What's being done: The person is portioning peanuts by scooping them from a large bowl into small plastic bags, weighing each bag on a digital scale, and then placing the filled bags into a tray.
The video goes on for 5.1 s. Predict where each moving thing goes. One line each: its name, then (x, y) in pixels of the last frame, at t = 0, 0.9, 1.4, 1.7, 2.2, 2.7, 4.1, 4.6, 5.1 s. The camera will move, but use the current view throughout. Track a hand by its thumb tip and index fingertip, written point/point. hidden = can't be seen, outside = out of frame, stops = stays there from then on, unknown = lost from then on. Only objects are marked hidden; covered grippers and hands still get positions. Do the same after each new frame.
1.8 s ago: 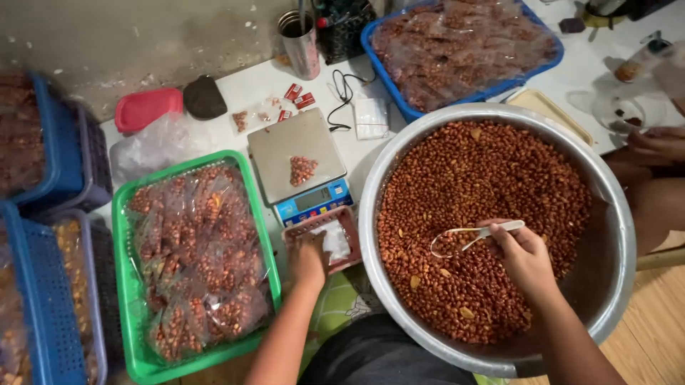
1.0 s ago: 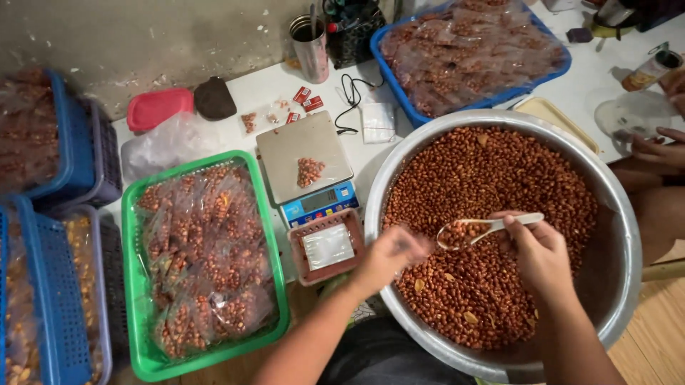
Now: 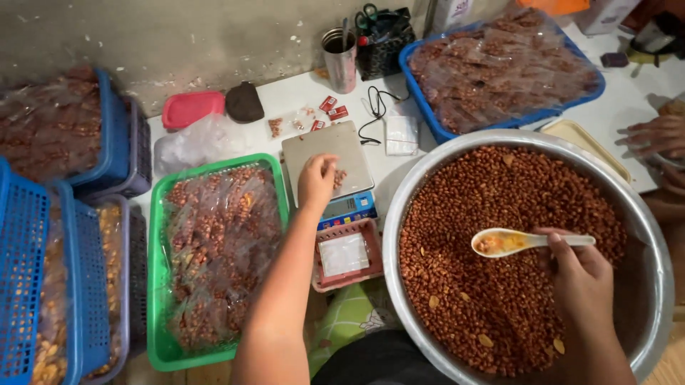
white plastic spoon: (522, 242) (525, 247) (521, 249) (538, 258) (557, 269) (563, 273) (566, 280) (563, 277) (549, 255)
small clear peanut bag: (337, 180) (454, 273) (316, 187) (314, 187) (314, 187) (314, 187) (443, 278) (313, 177) (239, 233)
small clear peanut bag: (324, 167) (317, 165) (317, 165) (363, 181) (444, 270) (349, 176) (312, 167) (304, 164) (242, 226)
left hand: (331, 164)/(337, 160) (457, 293)/(466, 246) (339, 189)/(330, 169) (367, 176)/(346, 156) (442, 257)/(457, 249) (353, 167)/(360, 169) (443, 252)/(461, 260) (331, 179)/(333, 167) (267, 224)/(240, 213)
right hand: (553, 235)/(537, 233) (553, 255)/(543, 244) (551, 250)/(541, 244) (572, 260)/(560, 253) (590, 271)/(580, 264) (595, 272)/(588, 266) (599, 279)/(590, 272) (609, 273)/(597, 262) (583, 251)/(570, 242)

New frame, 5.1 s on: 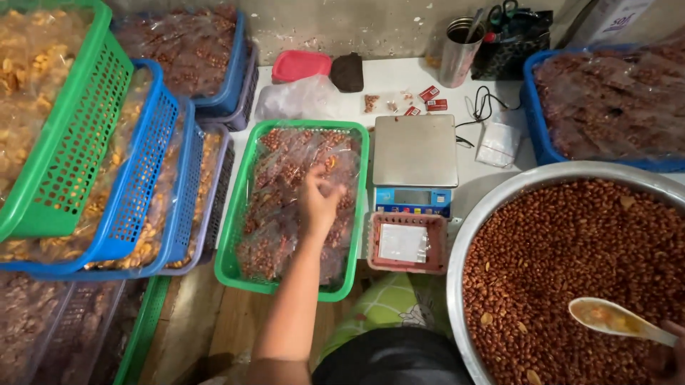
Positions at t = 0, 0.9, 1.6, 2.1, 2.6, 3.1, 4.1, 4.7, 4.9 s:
white plastic spoon: (629, 323) (528, 311) (585, 295) (539, 299) (552, 301) (563, 290) (610, 284) (651, 313) (640, 302)
small clear peanut bag: hidden (424, 241) (540, 292) (439, 172) (426, 172) (426, 172) (426, 172) (426, 172) (412, 181)
small clear peanut bag: hidden hidden hidden hidden (396, 242) (408, 204) (525, 297) (395, 148) (393, 150)
left hand: (346, 191)/(324, 173) (418, 230)/(426, 229) (531, 320)/(527, 289) (446, 174)/(445, 174) (395, 258)/(402, 246) (424, 206)/(433, 194) (535, 301)/(541, 294) (434, 185)/(434, 175) (399, 170)/(399, 173)
right hand: (677, 332)/(662, 318) (549, 301)/(538, 304) (611, 314)/(594, 299) (545, 298)/(532, 299) (575, 291)/(565, 292) (602, 289)/(583, 285) (654, 288)/(630, 279) outside/(682, 308) unknown

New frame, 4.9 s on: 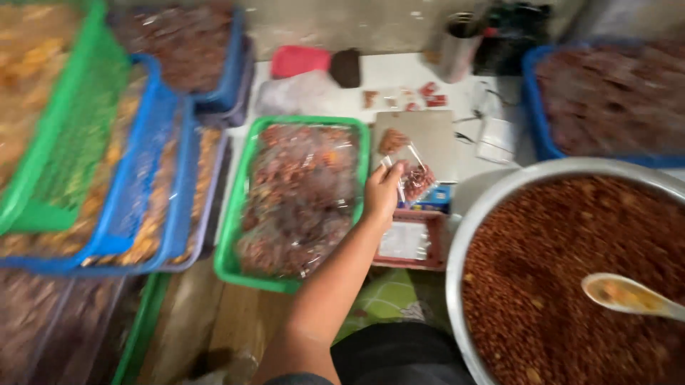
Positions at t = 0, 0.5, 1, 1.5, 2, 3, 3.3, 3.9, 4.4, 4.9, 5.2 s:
white plastic spoon: (640, 298) (621, 279) (557, 329) (604, 318) (646, 303) (645, 308) (646, 308) (663, 337) (663, 355) stops
small clear peanut bag: (412, 176) (302, 193) hidden hidden hidden hidden hidden hidden hidden hidden hidden
small clear peanut bag: (392, 142) (392, 142) (392, 142) (392, 142) (392, 142) (392, 142) (399, 146) (527, 295) (516, 288) (411, 143) (409, 146)
small clear peanut bag: hidden hidden (408, 236) (505, 272) (540, 308) (433, 180) (429, 175) (420, 163) (420, 163) (420, 163) (445, 195)
left hand: (398, 165)/(399, 168) (329, 197)/(313, 177) (401, 251)/(406, 236) (494, 254)/(503, 266) (534, 302)/(546, 311) (438, 190)/(445, 185) (437, 165)/(416, 134) (527, 284)/(540, 274) (528, 258)/(537, 276) (432, 175)/(415, 158) (422, 180)/(423, 180)

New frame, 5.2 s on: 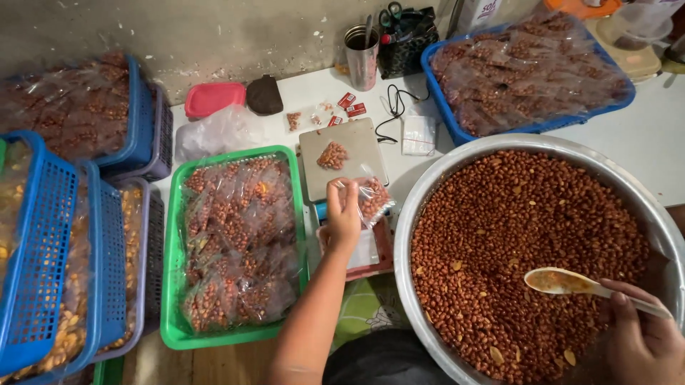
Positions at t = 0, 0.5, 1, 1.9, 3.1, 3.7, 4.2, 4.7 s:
white plastic spoon: (584, 286) (590, 300) (595, 299) (576, 290) (586, 300) (592, 301) (570, 277) (552, 255)
small clear peanut bag: (333, 156) (333, 156) (333, 156) (333, 156) (462, 280) (343, 177) (268, 217) (220, 240)
small clear peanut bag: (370, 199) (457, 276) (465, 282) (365, 207) (332, 173) (330, 172) (269, 221) (226, 243)
left hand: (353, 186)/(354, 187) (456, 265)/(473, 248) (466, 262)/(480, 265) (374, 200)/(382, 196) (457, 251)/(471, 267) (358, 176)/(347, 163) (264, 203)/(269, 199) (249, 238)/(224, 220)
right hand: (619, 289)/(608, 281) (625, 306)/(614, 298) (630, 305)/(619, 297) (610, 289)/(597, 284) (618, 302)/(608, 297) (623, 302)/(611, 298) unknown

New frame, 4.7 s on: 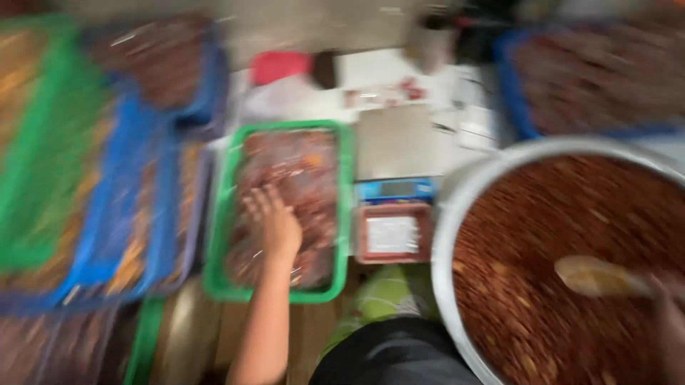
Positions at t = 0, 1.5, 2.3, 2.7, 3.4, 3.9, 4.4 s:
white plastic spoon: (610, 279) (608, 299) (593, 324) (582, 300) (625, 274) (647, 283) (635, 300)
small clear peanut bag: hidden (543, 299) (409, 163) stops
small clear peanut bag: hidden hidden hidden (397, 234) (525, 276) (515, 257) (392, 143)
left hand: (294, 208)/(273, 187) (539, 323)/(543, 295) (407, 223)/(412, 205) (391, 237)/(399, 227) (527, 290)/(515, 277) (513, 248)/(521, 251) (418, 175)/(415, 168)
right hand: (647, 281)/(638, 276) (637, 323)/(616, 307) (625, 323)/(606, 317) (618, 301)/(600, 297) (666, 286)/(643, 274) (681, 313)/(663, 297) (672, 317)/(658, 306)

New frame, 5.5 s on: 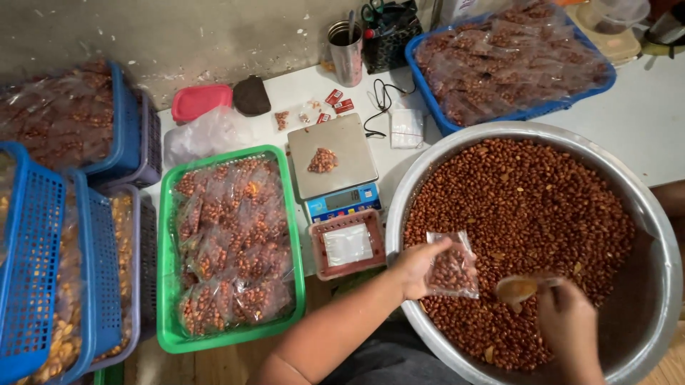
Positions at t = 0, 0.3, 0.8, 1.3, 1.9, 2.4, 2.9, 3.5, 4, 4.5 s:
white plastic spoon: (527, 287) (520, 282) (551, 262) (554, 257) (567, 268) (550, 249) (538, 234) (496, 290) (536, 249) (518, 263)
small clear peanut bag: (452, 265) (343, 189) (335, 166) (335, 166) (323, 169) (203, 230) hidden hidden hidden hidden
small clear peanut bag: (322, 160) (322, 160) (373, 165) (480, 278) (331, 165) (220, 218) hidden hidden hidden hidden
small clear peanut bag: hidden hidden hidden hidden hidden hidden hidden (356, 238) (458, 266) (429, 222)
left hand: (455, 243)/(466, 254) (353, 193)/(360, 186) (368, 159)/(364, 148) (474, 297)/(488, 251) (342, 163)/(343, 166) (204, 213)/(215, 209) (261, 219)/(253, 207) (346, 230)/(352, 232) (468, 274)/(464, 273) (434, 212)/(441, 216)
right hand: (544, 286)/(536, 278) (545, 279)/(533, 279) (581, 265)/(568, 259) (586, 259)/(572, 251) (599, 267)/(589, 258) unknown

